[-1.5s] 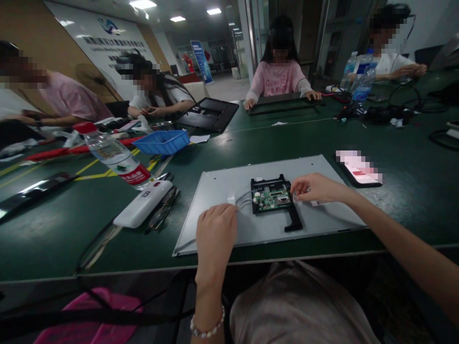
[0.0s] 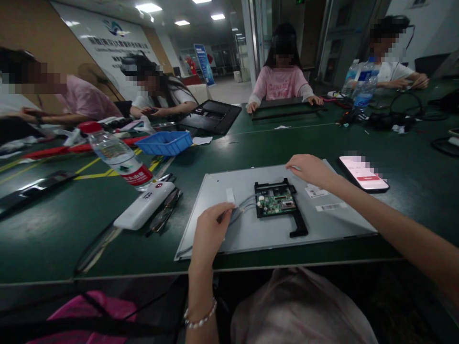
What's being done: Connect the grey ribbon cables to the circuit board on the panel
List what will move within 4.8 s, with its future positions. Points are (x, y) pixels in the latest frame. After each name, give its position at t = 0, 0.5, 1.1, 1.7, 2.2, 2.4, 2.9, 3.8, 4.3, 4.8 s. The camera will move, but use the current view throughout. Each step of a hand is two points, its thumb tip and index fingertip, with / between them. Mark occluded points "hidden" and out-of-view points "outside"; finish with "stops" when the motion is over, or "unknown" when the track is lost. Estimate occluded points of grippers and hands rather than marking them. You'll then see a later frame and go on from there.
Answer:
short white tape strip: (328, 187) (328, 187) (328, 187) (328, 187) (328, 187) (328, 187) (328, 187) (319, 183) (315, 180) (311, 185)
small white tape piece: (289, 168) (299, 171) (298, 173) (297, 173) (297, 171) (281, 171) (260, 181) (264, 180) stops
left hand: (232, 211)/(236, 207) (220, 185)/(216, 172) (257, 182)/(265, 172) (259, 187)/(267, 184) (258, 187)/(267, 184) (258, 187)/(267, 183) (259, 189)/(266, 176) (258, 187)/(266, 177) (259, 186)/(266, 174) (253, 186)/(249, 177)
right hand: (291, 169)/(286, 172) (303, 170)/(296, 169) (301, 175)/(296, 174) (299, 176)/(296, 175) (298, 171)/(295, 171) (284, 173)/(278, 175) (268, 183)/(261, 184) (310, 175)/(302, 172) (316, 187)/(311, 184) (314, 186)/(311, 186)

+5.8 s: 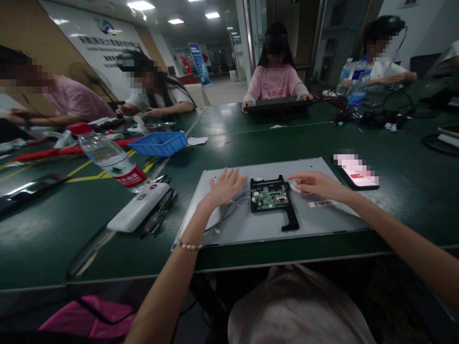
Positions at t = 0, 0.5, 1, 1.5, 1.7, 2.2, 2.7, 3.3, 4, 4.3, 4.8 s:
long white tape strip: (225, 203) (225, 203) (225, 203) (225, 203) (225, 203) (225, 203) (225, 203) (225, 204) (226, 206) (233, 215) (233, 215)
short white tape strip: (295, 187) (293, 193) (293, 196) stops
left hand: (243, 180)/(243, 173) (287, 188)/(297, 187) (289, 201)/(297, 203) (282, 196)/(295, 194) (282, 201)/(295, 201) (287, 203)/(294, 202) (288, 203)/(295, 201) (244, 183)/(244, 179) (229, 213)/(232, 215) (241, 211)/(239, 210) (237, 214)/(234, 202)
right hand: (297, 189)/(287, 182) (295, 193)/(290, 191) (298, 195)/(290, 188) (298, 195)/(293, 191) (297, 195)/(293, 193) (297, 198)/(293, 199) (298, 198)/(292, 201) (303, 185)/(296, 186) (304, 186)/(297, 188) stops

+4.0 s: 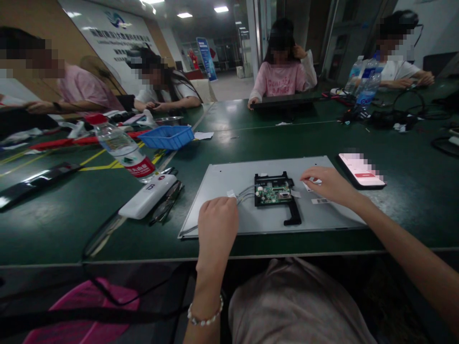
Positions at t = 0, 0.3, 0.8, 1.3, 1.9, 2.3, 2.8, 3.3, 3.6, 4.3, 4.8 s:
long white tape strip: (232, 195) (238, 204) (237, 205) (235, 203) (232, 192) (224, 186) (223, 186) (224, 186) (224, 186) hidden hidden
short white tape strip: (296, 194) (296, 194) (296, 194) (296, 194) (296, 193) (318, 174) hidden hidden hidden hidden hidden
small white tape piece: (263, 174) (263, 174) (263, 174) (263, 174) (263, 174) (263, 174) (263, 174) (278, 160) (296, 166) stops
left hand: (233, 205)/(236, 206) (245, 203)/(242, 202) (240, 206)/(237, 195) (243, 205)/(233, 190) (235, 206)/(242, 202) (226, 199)/(231, 198) (228, 198)/(230, 193) (230, 200)/(232, 194) (231, 198)/(233, 192) (262, 191)/(266, 165) (256, 207)/(266, 170)
right hand: (307, 182)/(300, 183) (307, 181)/(301, 183) (306, 184)/(299, 186) (306, 185)/(299, 186) (298, 197)/(294, 191) (314, 179)/(313, 176) (272, 178)/(267, 171) (280, 161)/(277, 164) (301, 167)/(296, 167) stops

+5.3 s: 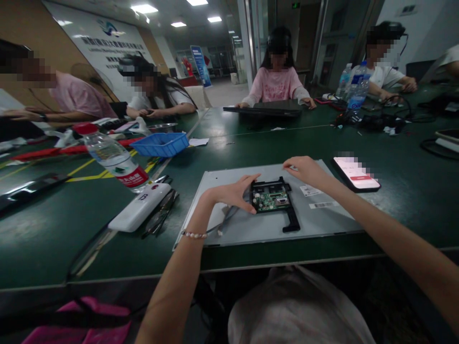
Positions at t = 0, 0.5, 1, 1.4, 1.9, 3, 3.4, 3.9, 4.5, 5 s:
long white tape strip: hidden hidden hidden hidden hidden (223, 197) (223, 197) (227, 201) (232, 206) (233, 214)
short white tape strip: hidden (320, 187) (320, 187) (316, 185) (312, 183) (296, 200) stops
small white tape piece: (285, 169) (259, 178) (261, 179) hidden hidden hidden hidden (260, 180) stops
left hand: (255, 214)/(262, 174) (254, 214)/(261, 175) (255, 213)/(261, 176) (261, 215)/(269, 174) (275, 211)/(289, 193) (287, 208)/(295, 202) (287, 208)/(296, 200) (229, 205)/(230, 194) (235, 216)/(237, 221) (237, 215)/(234, 217)
right hand: (287, 169)/(283, 170) (264, 181)/(262, 183) (263, 181)/(261, 180) (309, 178)/(303, 175) (311, 184)/(310, 185) (296, 200)/(296, 198) (296, 198)/(294, 199) (298, 184)/(290, 172) (302, 182)/(289, 174) (301, 184)/(288, 178)

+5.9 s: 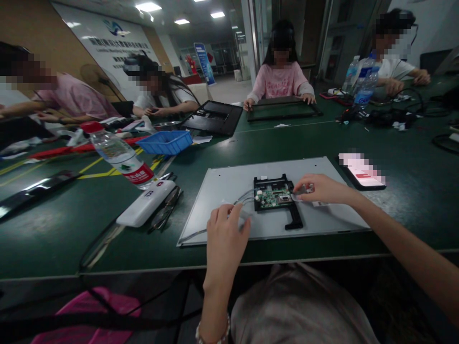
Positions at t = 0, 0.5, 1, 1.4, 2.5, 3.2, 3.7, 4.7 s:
long white tape strip: (234, 206) (224, 193) (225, 190) (223, 190) hidden hidden hidden hidden
short white tape strip: (296, 197) (316, 174) (321, 180) (324, 184) hidden hidden hidden hidden
small white tape piece: (262, 178) (262, 178) (262, 178) (261, 177) (298, 172) (298, 171) (289, 168) (262, 178)
left hand: (246, 218)/(244, 206) (223, 196)/(228, 192) (225, 201)/(227, 194) (226, 203)/(229, 196) (241, 199)/(240, 180) (262, 204)/(269, 174) (259, 210)/(264, 171) (259, 211)/(263, 170)
right hand: (300, 198)/(295, 195) (311, 182)/(311, 184) (290, 177)/(287, 172) (263, 179)/(261, 181) (302, 174)/(297, 171) (301, 173)/(297, 174) (290, 170)/(287, 170) (283, 174)/(277, 173)

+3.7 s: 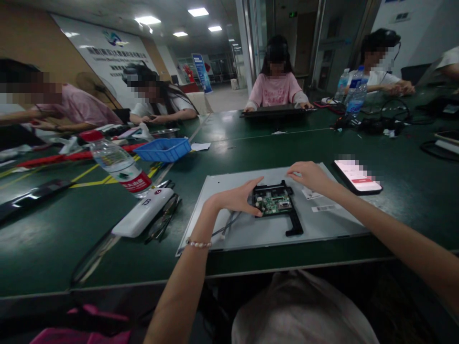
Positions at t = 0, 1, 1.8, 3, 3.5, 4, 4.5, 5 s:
long white tape strip: hidden hidden hidden (228, 200) (226, 201) (223, 201) (235, 210) (234, 210)
short white tape strip: hidden hidden (310, 183) (296, 201) stops
small white tape piece: (288, 174) (263, 184) stops
left hand: (260, 216)/(264, 178) (261, 217)/(263, 176) (270, 198)/(274, 174) (302, 214)/(300, 205) (240, 206)/(239, 195) (227, 209)/(232, 207) (240, 215)/(240, 212) (239, 220)/(234, 206)
right hand: (290, 176)/(286, 176) (283, 180)/(277, 179) (311, 189)/(309, 189) (299, 202)/(296, 202) (301, 194)/(298, 196) stops

